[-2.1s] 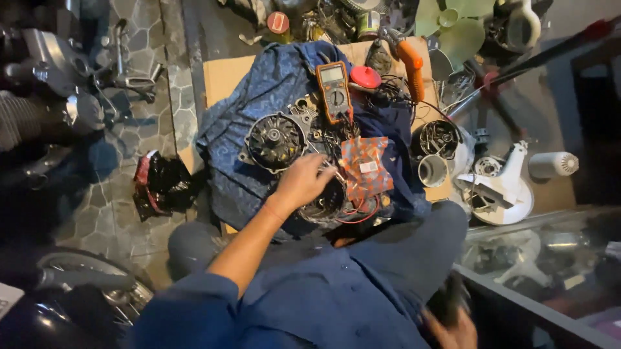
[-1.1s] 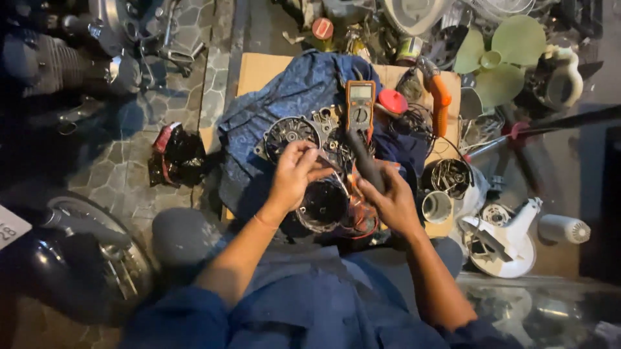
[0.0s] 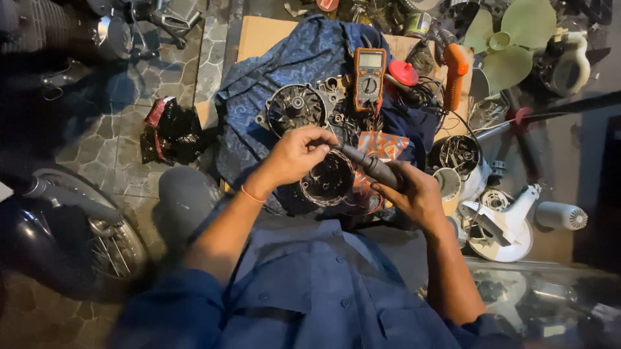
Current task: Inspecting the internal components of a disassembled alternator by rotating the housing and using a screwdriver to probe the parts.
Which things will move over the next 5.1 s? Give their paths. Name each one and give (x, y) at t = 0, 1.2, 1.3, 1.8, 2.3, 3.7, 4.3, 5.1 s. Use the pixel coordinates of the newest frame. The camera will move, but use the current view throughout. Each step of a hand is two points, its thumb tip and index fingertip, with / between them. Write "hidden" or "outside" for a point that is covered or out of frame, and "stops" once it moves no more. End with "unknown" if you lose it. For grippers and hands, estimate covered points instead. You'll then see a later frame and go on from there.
black electric screwdriver: (375, 169) (376, 182) (380, 181) (370, 189) (369, 187) (390, 215) (357, 178) (393, 204)
round alternator housing with stator windings: (325, 178) (333, 181) (330, 180) (327, 179) (322, 178) (299, 183) stops
left hand: (325, 151)/(334, 145) (348, 183)/(332, 162) (352, 214)/(328, 167) (334, 207)/(324, 178) (342, 213)/(340, 191) (337, 208)/(318, 208) (331, 202)/(317, 213) (335, 209)/(321, 207)
right hand: (375, 187)/(384, 168) (369, 181)/(368, 149) (372, 176)/(371, 145) (363, 178)/(362, 150) (364, 173)/(366, 147) (373, 203)/(359, 177) (336, 176)/(353, 141) (367, 198)/(361, 167)

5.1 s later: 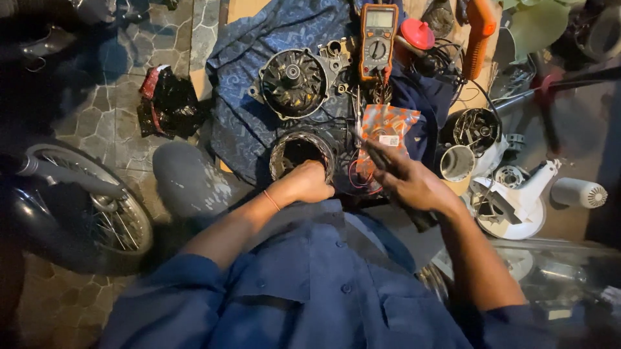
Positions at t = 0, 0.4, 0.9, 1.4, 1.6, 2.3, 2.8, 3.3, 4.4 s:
black electric screwdriver: (398, 184) (397, 186) (403, 188) (403, 186) (394, 165) (371, 150) (400, 184) (365, 138) (389, 176)
round alternator housing with stator windings: (302, 159) (301, 158) (301, 158) (307, 159) (307, 158) (292, 149) (293, 149) (307, 158) (311, 163)
left hand: (337, 187)/(322, 185) (331, 191)/(319, 184) (331, 192)/(317, 184) (335, 188)/(324, 181) (333, 187)/(323, 181) (314, 181)/(301, 180) (312, 184)/(298, 181) (319, 188)/(313, 193) (318, 192)/(299, 177)
right hand: (371, 177)/(365, 143) (370, 190)/(360, 169) (375, 185)/(360, 164) (377, 185)/(367, 166) (376, 158)/(368, 127) (356, 151)/(357, 115) (372, 171)/(360, 149) (370, 131)/(360, 107) (374, 170)/(369, 135)

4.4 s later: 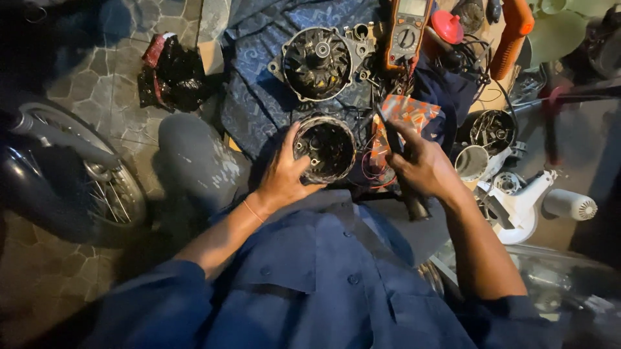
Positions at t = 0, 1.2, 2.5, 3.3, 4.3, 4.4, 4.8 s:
black electric screwdriver: (404, 170) (420, 183) (392, 157) (400, 175) (391, 159) (391, 159) (382, 157)
round alternator housing with stator windings: (323, 149) (317, 137) (318, 135) (324, 140) stops
left hand: (328, 180)/(310, 163) (320, 174)/(295, 149) (320, 173)/(298, 146) (320, 174)/(309, 144) (319, 172)/(310, 151) stops
right hand: (389, 162)/(386, 126) (390, 175)/(380, 162) (365, 147)/(371, 149) (389, 170)/(382, 154) (395, 162)/(385, 153) (404, 165)/(390, 149) (397, 168)/(351, 148)

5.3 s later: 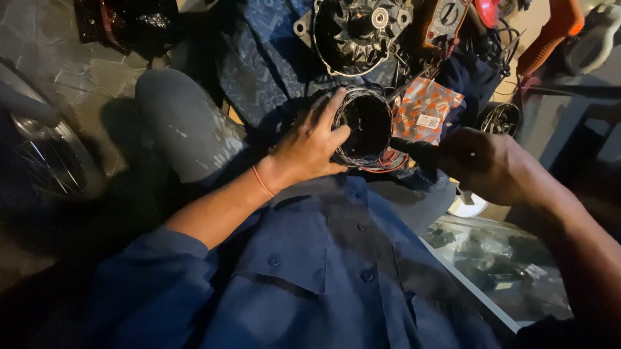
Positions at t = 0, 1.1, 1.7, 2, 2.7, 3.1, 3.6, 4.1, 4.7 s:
black electric screwdriver: (441, 158) (451, 144) (449, 140) (446, 146) (435, 158) (430, 158) (420, 153) (406, 155) (416, 155)
round alternator housing with stator windings: (360, 126) (360, 126) (357, 128) (357, 127) (355, 132) (353, 131) (355, 136) (352, 136) (329, 124)
left hand: (343, 161)/(340, 136) (343, 160)/(338, 137) (337, 165)/(336, 134) (339, 163)/(336, 137) (340, 164)/(332, 142) (345, 168)/(327, 139) (349, 174)/(331, 148) (334, 174)/(329, 144) (332, 155)/(331, 154)
right hand: (440, 165)/(444, 163) (464, 159)/(447, 144) (463, 159)/(437, 144) (461, 160)/(434, 144) (419, 162)/(411, 148) (389, 161)/(380, 142) (389, 147)/(385, 154) (380, 147)/(372, 143) (389, 145)/(369, 140)

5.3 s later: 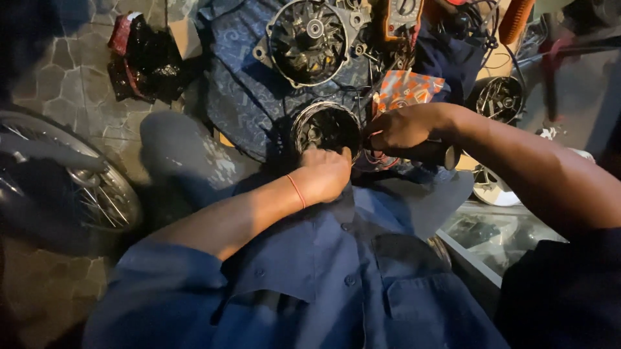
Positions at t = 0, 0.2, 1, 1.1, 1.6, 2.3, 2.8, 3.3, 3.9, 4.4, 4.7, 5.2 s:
black electric screwdriver: (415, 151) (418, 154) (418, 158) (422, 156) (432, 161) (425, 173) (431, 167) (433, 160) (421, 152) (411, 144) (415, 145) (417, 151)
round alternator housing with stator windings: (326, 134) (328, 133) (336, 131) (339, 128) (344, 123) (336, 131) (336, 134) (336, 133) (335, 133) (336, 132) (334, 132) (330, 136)
left hand: (336, 170)/(340, 155) (332, 168)/(340, 159) (335, 159)/(320, 148) (340, 160)/(303, 125) (344, 163)/(312, 91) (339, 159)/(312, 108) (339, 160)/(313, 110) (340, 161)/(313, 112) (340, 160)/(309, 114) (339, 163)/(328, 133) (343, 161)/(325, 133) (339, 164)/(324, 157)
right hand: (376, 145)/(365, 145) (382, 147)/(378, 146) (388, 143)/(372, 145) (396, 144)/(382, 147) (393, 146)/(381, 145) (393, 165)/(381, 155) (384, 157)/(377, 148) (398, 148)/(385, 146) (436, 166)/(406, 140) (417, 157)/(382, 141) (411, 159)/(393, 146) (423, 173)/(419, 147)

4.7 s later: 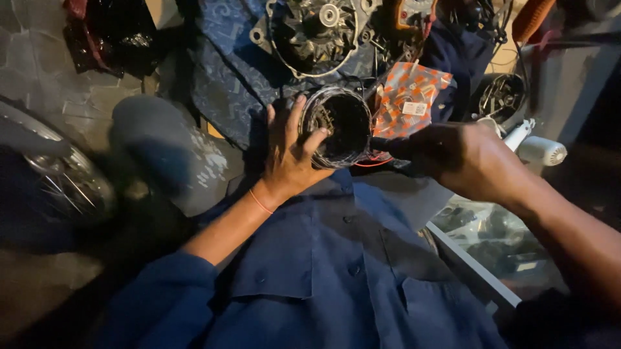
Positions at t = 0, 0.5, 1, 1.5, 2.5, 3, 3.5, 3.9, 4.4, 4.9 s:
black electric screwdriver: (427, 152) (429, 159) (409, 161) (409, 159) (409, 156) (410, 150) (413, 156) (408, 157) (399, 150) (396, 159)
round alternator housing with stator windings: (335, 128) (331, 133) (327, 136) (330, 128) (326, 119) (321, 121) (322, 119) (322, 117) (322, 119) (321, 123)
left hand: (341, 158)/(326, 130) (340, 165)/(324, 157) (334, 171)/(317, 162) (332, 169)/(319, 157) (326, 153)/(316, 148) (326, 145)/(312, 148) (323, 144)/(313, 147) (322, 140)/(313, 144) (321, 142)/(312, 146) (324, 147)/(310, 147)
right hand: (422, 167)/(402, 151) (434, 184)/(432, 155) (416, 176)/(420, 152) (397, 176)/(397, 156) (420, 173)/(406, 163) (410, 163)/(400, 149) (420, 178)/(424, 155) (413, 177)/(393, 138) (403, 169)/(391, 152) (397, 166)/(398, 162)

